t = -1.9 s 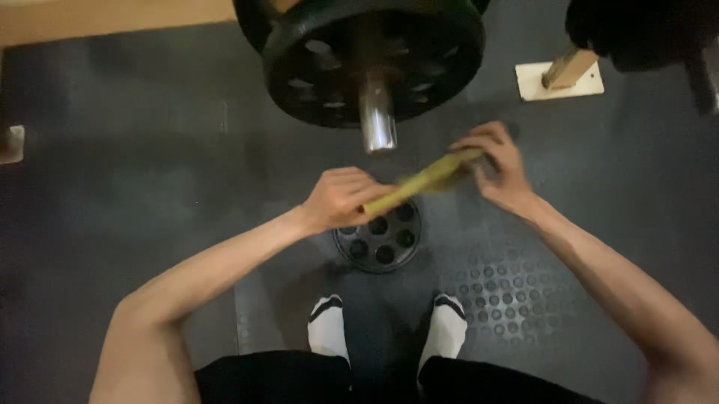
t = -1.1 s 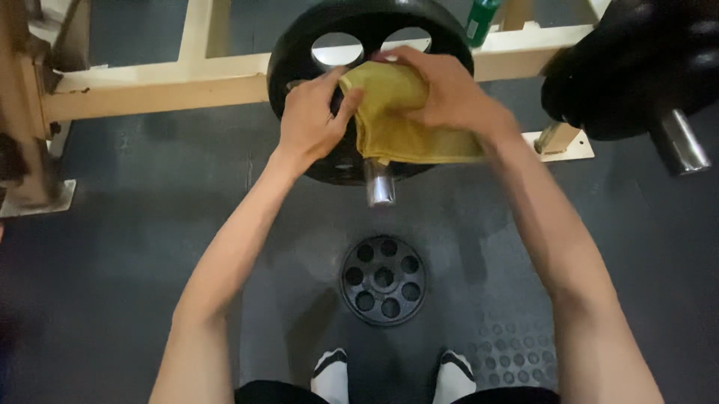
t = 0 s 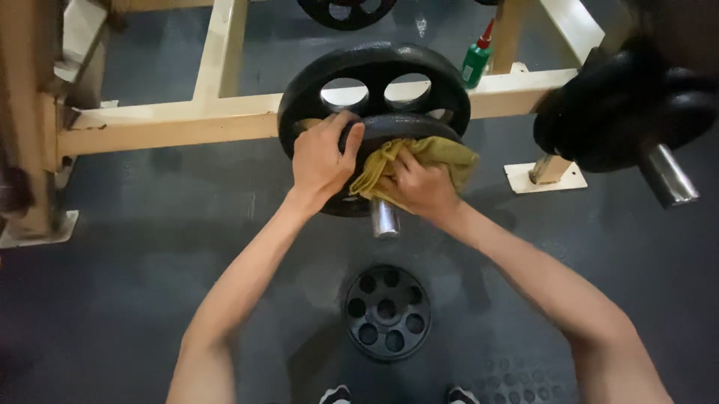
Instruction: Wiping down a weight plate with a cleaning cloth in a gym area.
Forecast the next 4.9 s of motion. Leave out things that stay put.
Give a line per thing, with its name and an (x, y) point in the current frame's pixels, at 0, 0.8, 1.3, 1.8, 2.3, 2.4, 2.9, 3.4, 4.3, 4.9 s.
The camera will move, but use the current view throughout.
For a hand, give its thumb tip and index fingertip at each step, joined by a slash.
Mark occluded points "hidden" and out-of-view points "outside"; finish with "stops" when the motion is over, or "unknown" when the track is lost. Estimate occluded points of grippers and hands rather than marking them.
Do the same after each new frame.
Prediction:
yellow-green cleaning cloth: (416, 163) (487, 122) (414, 145) (518, 80) (442, 137) (440, 137) (425, 146) (445, 146) (411, 140) (395, 139)
medium black weight plate: (380, 157) (378, 164) (380, 165) (394, 162) (394, 164) (392, 163) (388, 165) (384, 164) (377, 188) (376, 171)
left hand: (362, 124)/(356, 121) (359, 126)/(356, 127) (358, 126)/(354, 125) (356, 123)/(353, 124) (360, 125)/(358, 126) (359, 125)/(355, 123) (358, 125)/(356, 127) (355, 126)/(353, 127) (381, 136)/(374, 118) (378, 136)/(362, 117)
right hand: (382, 186)/(387, 165) (499, 124)/(509, 93) (404, 150)/(406, 114) (546, 49)/(531, 46) (449, 134)/(435, 114) (435, 141)/(432, 112) (418, 165)/(412, 101) (441, 121)/(451, 104) (412, 115)/(455, 68) (395, 162)/(400, 103)

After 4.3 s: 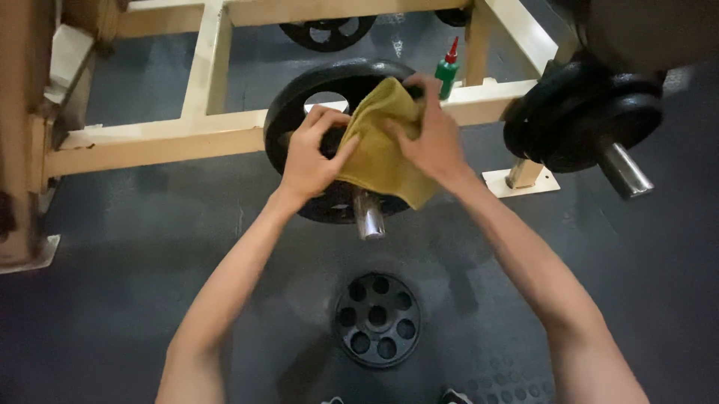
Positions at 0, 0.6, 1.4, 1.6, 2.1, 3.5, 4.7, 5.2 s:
yellow-green cleaning cloth: (384, 144) (370, 143) (414, 153) (425, 171) (393, 170) (378, 136) (378, 145) (419, 171)
medium black weight plate: (354, 189) (352, 173) (364, 162) (370, 168) (356, 177) (355, 160) (348, 162) (360, 161)
left hand: (356, 140)/(349, 123) (354, 140)/(338, 123) (339, 160)/(321, 136) (331, 161)/(319, 141) (363, 117)/(372, 85) (347, 110)/(343, 119) (350, 117)/(335, 136) (349, 149)/(333, 136)
right hand: (385, 121)/(422, 78) (370, 165)/(373, 109) (409, 158)/(414, 130) (426, 167)/(429, 145) (353, 161)/(353, 111) (375, 147)/(375, 99) (371, 156)/(379, 112) (411, 165)/(419, 138)

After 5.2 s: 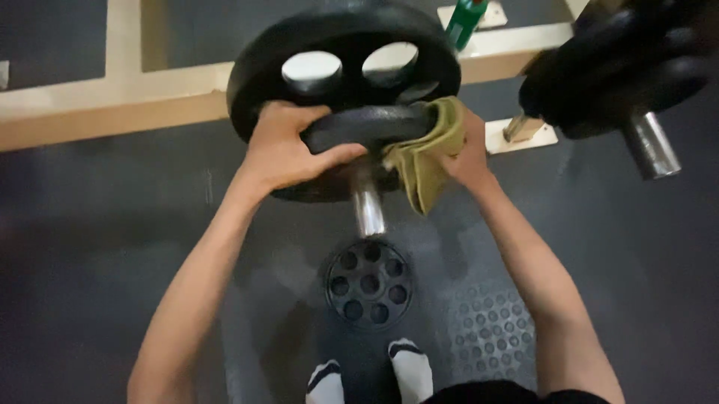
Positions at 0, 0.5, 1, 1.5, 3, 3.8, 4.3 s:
yellow-green cleaning cloth: (429, 151) (422, 151) (380, 142) (433, 148) (396, 132) (430, 159) (430, 137)
medium black weight plate: (365, 148) (362, 135) (350, 156) (358, 154) (343, 144) (353, 153) (352, 170)
left hand: (360, 150)/(335, 125) (344, 135)/(333, 123) (340, 156)/(324, 124) (292, 184)/(291, 162) (330, 155)/(298, 121) (287, 198)/(293, 189) (302, 134)/(318, 82)
right hand: (421, 145)/(431, 110) (432, 135)/(442, 113) (363, 157)/(362, 95) (421, 139)/(432, 110) (378, 143)/(390, 79) (432, 154)/(442, 117) (343, 177)/(337, 109)

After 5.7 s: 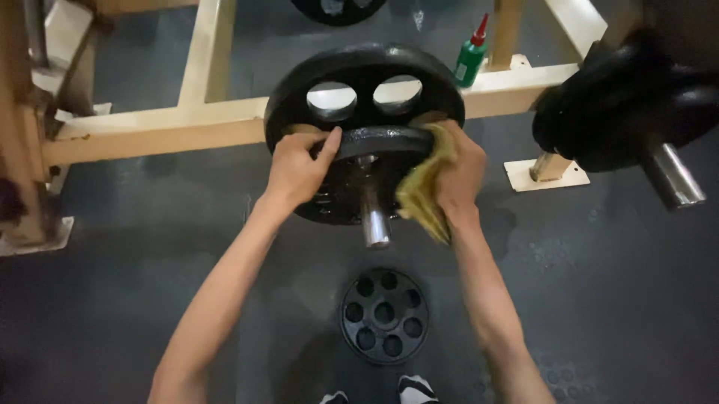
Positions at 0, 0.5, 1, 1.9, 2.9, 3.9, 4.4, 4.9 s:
yellow-green cleaning cloth: (427, 185) (404, 157) (424, 205) (398, 183) (418, 175) (434, 194) (425, 187) (461, 176)
medium black weight plate: (368, 168) (367, 171) (374, 170) (353, 181) (361, 169) (365, 165) stops
left hand: (339, 134)/(333, 142) (310, 132)/(318, 137) (309, 126)/(307, 150) (301, 186)/(299, 171) (265, 164)/(291, 160) (313, 168)/(292, 143) (304, 163)/(299, 146) (298, 168)/(297, 151)
right hand: (438, 135)/(429, 125) (386, 117)/(389, 106) (438, 187)/(458, 177) (346, 147)/(356, 122) (416, 162)/(422, 132) (446, 176)/(450, 164) (413, 178)/(437, 145) (460, 191)/(458, 184)

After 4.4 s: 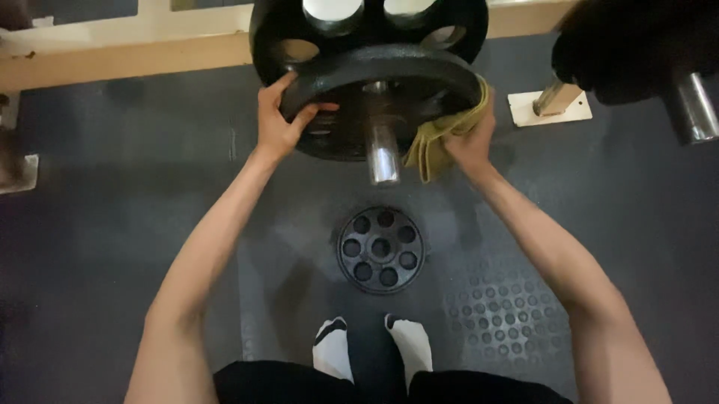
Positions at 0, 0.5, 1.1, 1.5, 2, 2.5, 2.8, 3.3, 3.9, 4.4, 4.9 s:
yellow-green cleaning cloth: (447, 132) (478, 118) (459, 109) (444, 119) (448, 116) (421, 109) (408, 134) (397, 128) (400, 114) (498, 83) (402, 107)
medium black weight plate: (380, 99) (374, 99) (377, 103) (368, 105) (374, 102) (367, 103) (376, 106) (380, 109) (376, 102) (373, 110) (358, 120)
left hand: (315, 100)/(308, 78) (310, 108)/(306, 85) (310, 117)/(289, 86) (305, 117)/(285, 87) (314, 115)/(303, 82) (310, 119)/(292, 87) (312, 120)/(306, 105) (312, 123)/(304, 108) (305, 118)/(303, 109) (307, 120)/(313, 105) (307, 122)/(313, 106)
right hand: (435, 121)/(466, 83) (475, 135)/(473, 128) (454, 88)/(460, 58) (443, 97)/(461, 54) (440, 95)/(463, 59) (383, 130)/(377, 115) (380, 151)/(357, 154) (366, 154)/(376, 135) (376, 131)/(374, 123) (491, 91)/(520, 43) (384, 124)/(421, 49)

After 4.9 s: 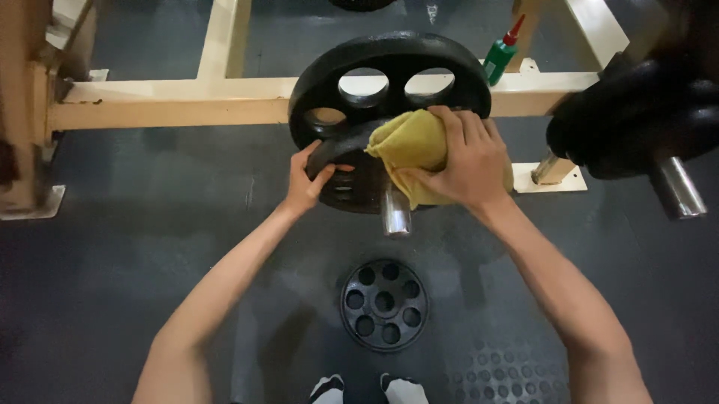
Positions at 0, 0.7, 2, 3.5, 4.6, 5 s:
yellow-green cleaning cloth: (418, 151) (445, 161) (460, 180) (451, 185) (468, 230) (444, 317)
medium black weight plate: (380, 163) (384, 157) (389, 164) (387, 164) (393, 212) (380, 289)
left hand: (335, 164)/(340, 152) (331, 162)/(333, 160) (334, 166)/(330, 157) (328, 165)/(326, 151) (313, 225)/(309, 232) (315, 287)/(315, 281)
right hand: (402, 166)/(435, 107) (432, 166)/(468, 114) (470, 168)/(472, 160) (458, 175)/(458, 166) (483, 213)/(501, 200) (455, 303)/(467, 308)

